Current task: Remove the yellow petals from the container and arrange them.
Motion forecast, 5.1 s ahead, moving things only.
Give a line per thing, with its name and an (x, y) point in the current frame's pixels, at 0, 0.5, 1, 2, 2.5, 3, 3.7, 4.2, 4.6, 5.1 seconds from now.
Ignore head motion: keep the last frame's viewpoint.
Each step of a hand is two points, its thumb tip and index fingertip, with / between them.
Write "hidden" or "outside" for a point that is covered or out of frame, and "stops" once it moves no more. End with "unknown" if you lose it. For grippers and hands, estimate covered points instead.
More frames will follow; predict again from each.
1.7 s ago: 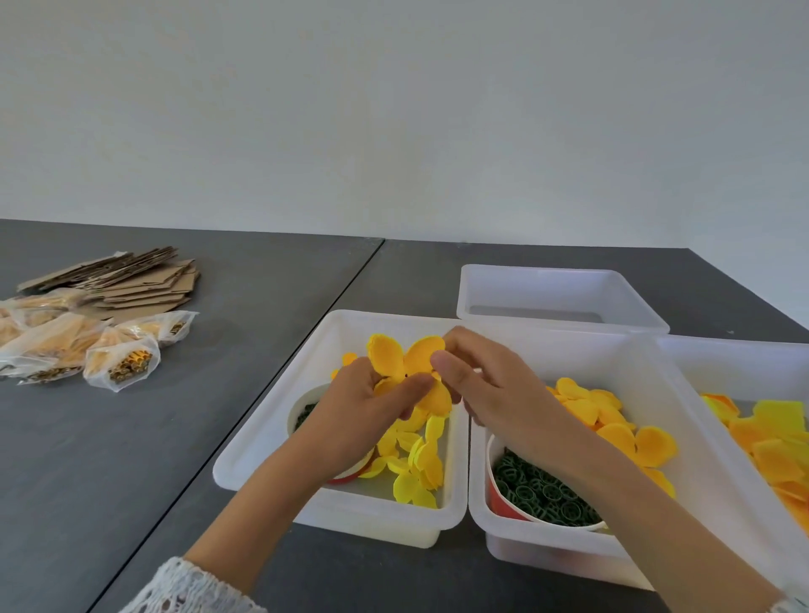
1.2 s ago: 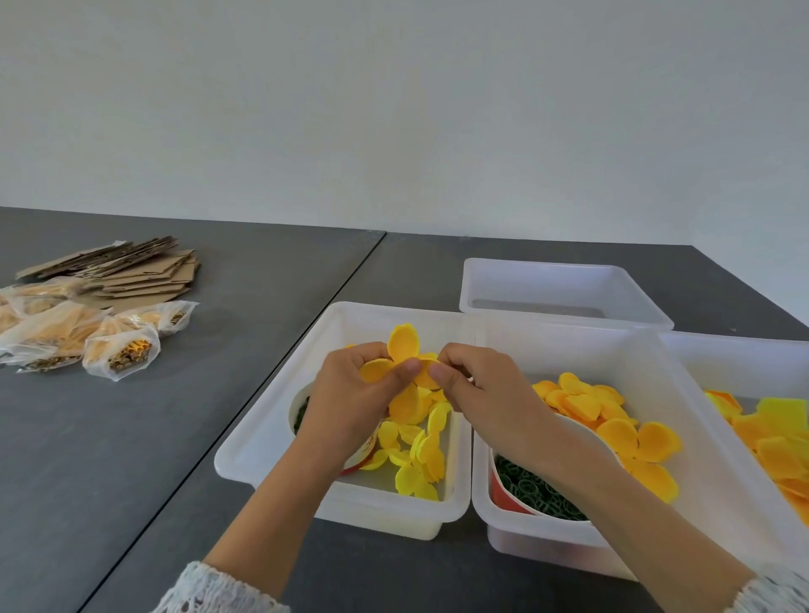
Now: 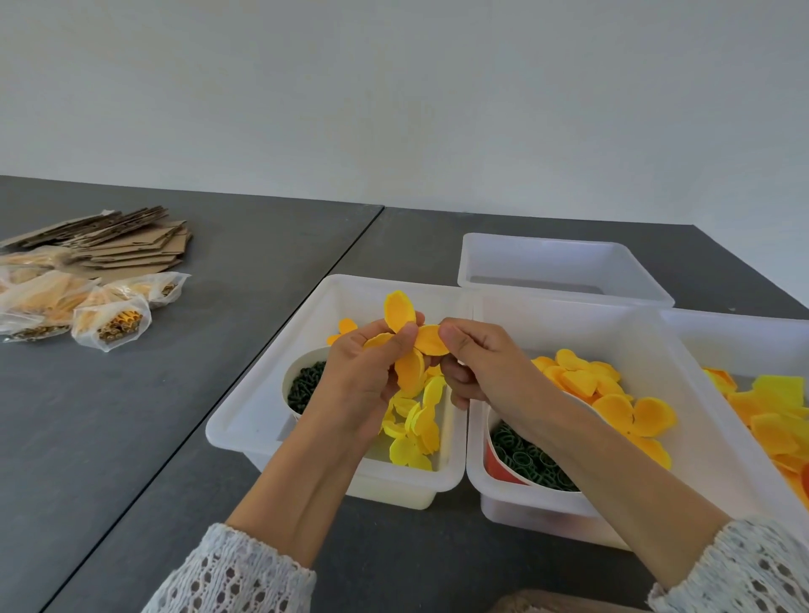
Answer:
small orange-yellow petal stack: (406, 340) (417, 358) (419, 334) (413, 341) (420, 342) (413, 327) (405, 309) (403, 312) (413, 352) (411, 372)
left hand: (417, 329)/(424, 324) (437, 350)/(434, 358) (436, 313)/(424, 359) (434, 320)/(404, 352) (402, 296)/(370, 340) (385, 301)/(394, 333) (373, 282)/(376, 320) (368, 258)/(414, 299) (398, 310)/(424, 338) (389, 332)/(411, 367)
right hand: (438, 321)/(435, 361) (444, 338)/(450, 379) (440, 319)/(431, 355) (443, 328)/(442, 369) (432, 361)/(446, 393) (415, 338)/(444, 378) (414, 321)/(442, 365) (411, 320)/(452, 365) (420, 320)/(432, 315) (383, 343)/(386, 348)

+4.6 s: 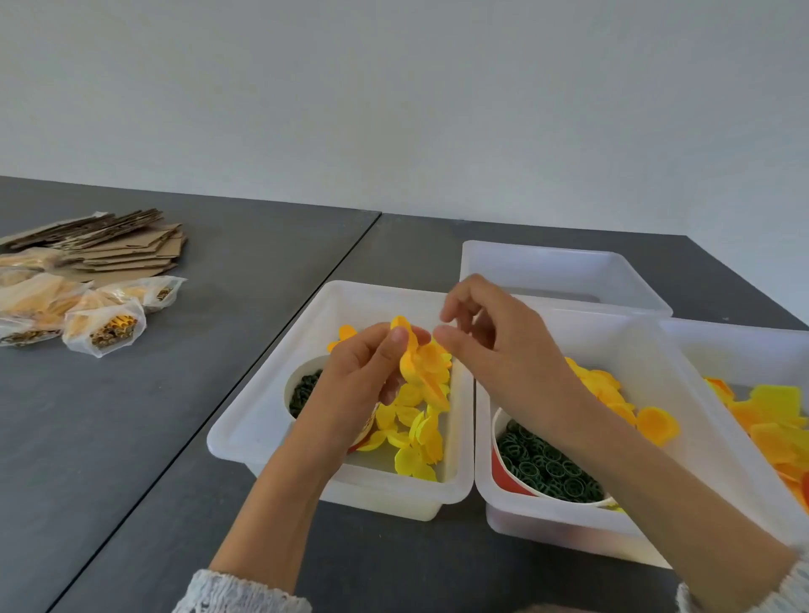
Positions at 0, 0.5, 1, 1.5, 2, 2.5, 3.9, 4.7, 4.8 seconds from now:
small orange-yellow petal stack: (422, 361) (421, 382) (433, 390) (434, 391) (434, 391) (433, 390) (392, 331) (388, 326) (390, 325)
lemon-yellow four-lobed petal: hidden hidden hidden hidden hidden hidden (432, 318) (471, 306) (473, 301)
left hand: (408, 320)/(432, 348) (399, 341)/(421, 377) (412, 352)/(428, 382) (407, 348)/(426, 383) (395, 346)/(417, 366) (393, 343)/(420, 366) (359, 330)/(381, 319) (345, 324)/(375, 322) (350, 323)/(380, 322)
right hand: (430, 330)/(442, 324) (392, 353)/(395, 357) (402, 358)/(405, 364) (409, 359)/(408, 361) (407, 360)/(407, 360) (408, 357)/(407, 359) (461, 310)/(449, 321) (496, 302)/(487, 294) (500, 297)/(490, 291)

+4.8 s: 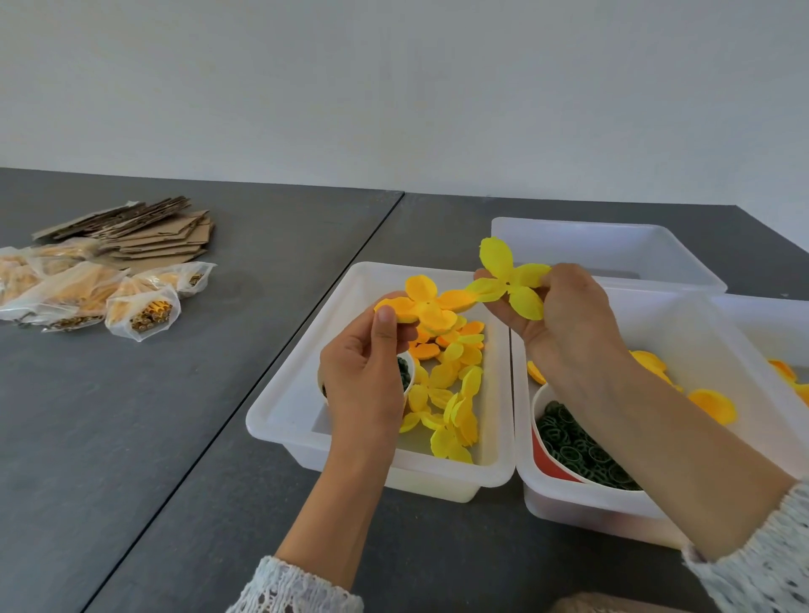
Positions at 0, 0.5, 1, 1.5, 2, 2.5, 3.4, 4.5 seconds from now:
small orange-yellow petal stack: (423, 305) (420, 299) (404, 314) (435, 306) (403, 326) (438, 345) (442, 332) (447, 335)
lemon-yellow four-lobed petal: (509, 279) (490, 264) (463, 272) (446, 279) hidden hidden hidden hidden
left hand: (383, 304)/(413, 302) (377, 295)/(404, 292) (381, 309)/(390, 296) (417, 276)/(439, 294) (374, 299)/(412, 296) (429, 308)/(457, 296) (429, 295)/(462, 284) (430, 297)/(464, 286)
right hand: (538, 275)/(528, 268) (515, 251)/(505, 243) (434, 279)/(445, 305) (422, 305)/(421, 321) (456, 284)/(446, 283) (411, 303)/(428, 305) (436, 296)/(434, 291) (441, 314)/(442, 309)

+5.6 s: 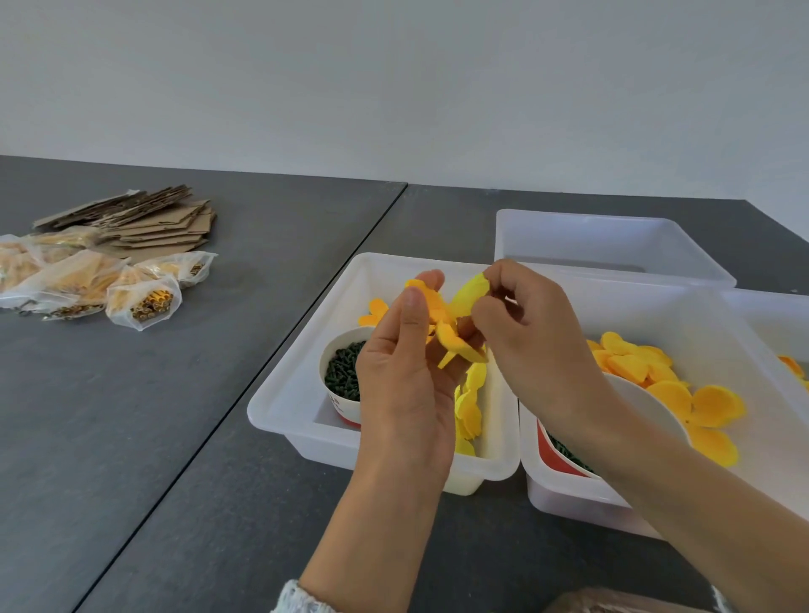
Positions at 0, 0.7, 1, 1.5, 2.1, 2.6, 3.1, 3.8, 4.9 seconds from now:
small orange-yellow petal stack: (442, 324) (394, 304) (383, 295) (436, 307) (360, 341) (430, 350) (461, 362) (448, 353) (388, 321)
lemon-yellow four-lobed petal: (469, 294) (483, 277) (477, 269) (480, 267) (562, 275) (441, 411) stops
lemon-yellow four-lobed petal: hidden hidden hidden hidden hidden hidden hidden (440, 320) (470, 290)
left hand: (415, 295)/(440, 283) (346, 294)/(369, 271) (333, 286)/(355, 265) (415, 278)/(436, 270) (321, 318)/(356, 302) (409, 317)/(430, 308) (428, 324)/(463, 328) (423, 319)/(448, 311) (342, 301)/(383, 298)
right hand: (474, 299)/(466, 311) (506, 292)/(513, 292) (505, 277)/(511, 271) (518, 257)/(501, 262) (567, 275)/(566, 273) (447, 303)/(443, 309) (434, 327)/(427, 324) (442, 321)/(449, 336) (491, 274)/(479, 280)

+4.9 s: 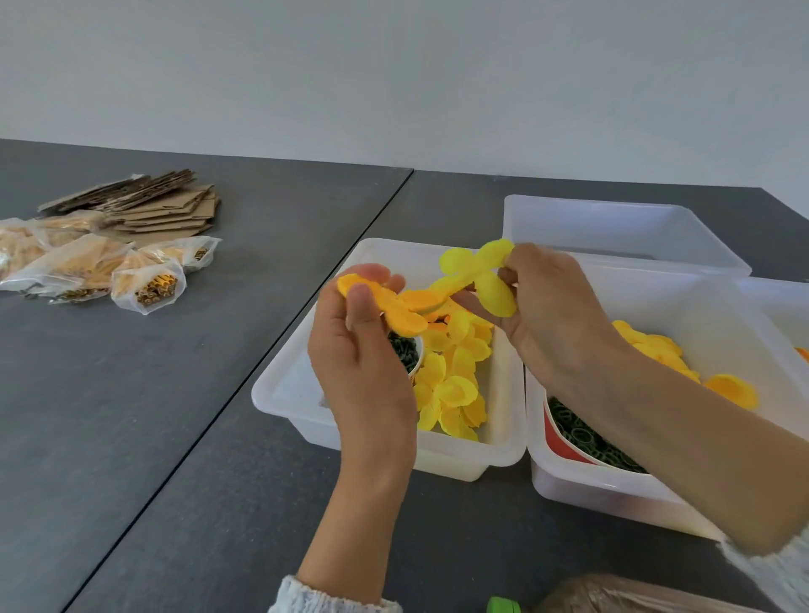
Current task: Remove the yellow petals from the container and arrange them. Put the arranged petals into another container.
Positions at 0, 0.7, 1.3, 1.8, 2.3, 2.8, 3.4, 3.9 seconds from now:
small orange-yellow petal stack: (394, 305) (455, 347) (450, 258) hidden hidden hidden hidden hidden
lemon-yellow four-lobed petal: (478, 274) (529, 219) hidden hidden hidden hidden hidden hidden
large orange-yellow petal stack: (728, 392) (728, 392) (728, 392) (728, 392) (769, 432) outside (745, 309) (775, 311)
left hand: (348, 284)/(390, 281) (453, 300)/(429, 335) (468, 248)/(471, 236) (504, 263)/(505, 268) (670, 287)/(667, 298) (753, 264)/(731, 316) (688, 316)/(656, 331) (744, 315)/(761, 305)
right hand: (500, 258)/(488, 263) (547, 203)/(538, 208) (650, 281)/(633, 291) (657, 379)/(649, 334) (726, 380)/(748, 372) (807, 284)/(807, 322) (711, 353)/(730, 380) (713, 333)/(747, 370)

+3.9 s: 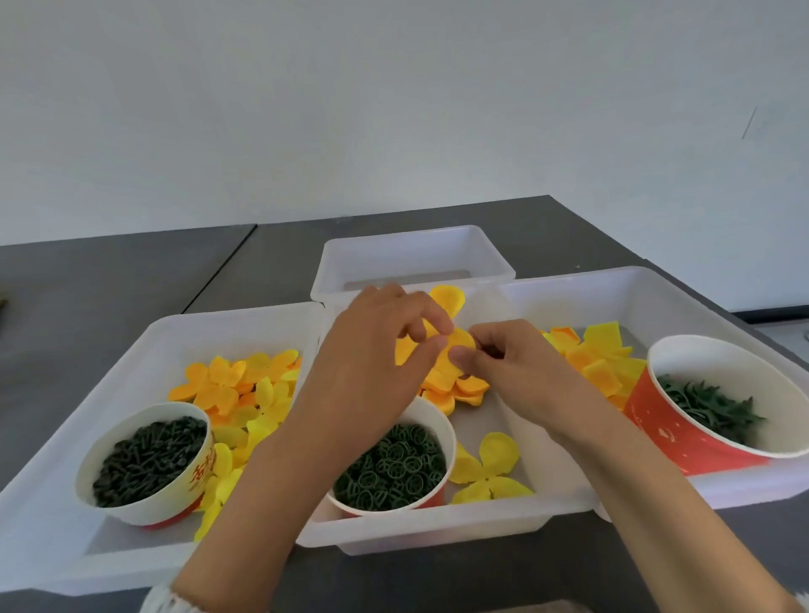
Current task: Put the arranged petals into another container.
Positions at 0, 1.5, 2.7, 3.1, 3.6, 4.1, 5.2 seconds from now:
large orange-yellow petal stack: (436, 335) (424, 364) (428, 379) (430, 363) (427, 367) (317, 312) (418, 356)
left hand: (442, 336)/(450, 325) (437, 347)/(440, 327) (431, 344)/(441, 334) (437, 353)/(444, 347) (422, 354)/(437, 358) (327, 340)/(353, 337) (444, 364)/(435, 357)
right hand: (448, 350)/(476, 377) (441, 333)/(452, 346) (439, 337)/(449, 348) (446, 357)/(443, 357) (451, 357)/(453, 365) (546, 309)/(534, 314) (425, 352)/(431, 353)

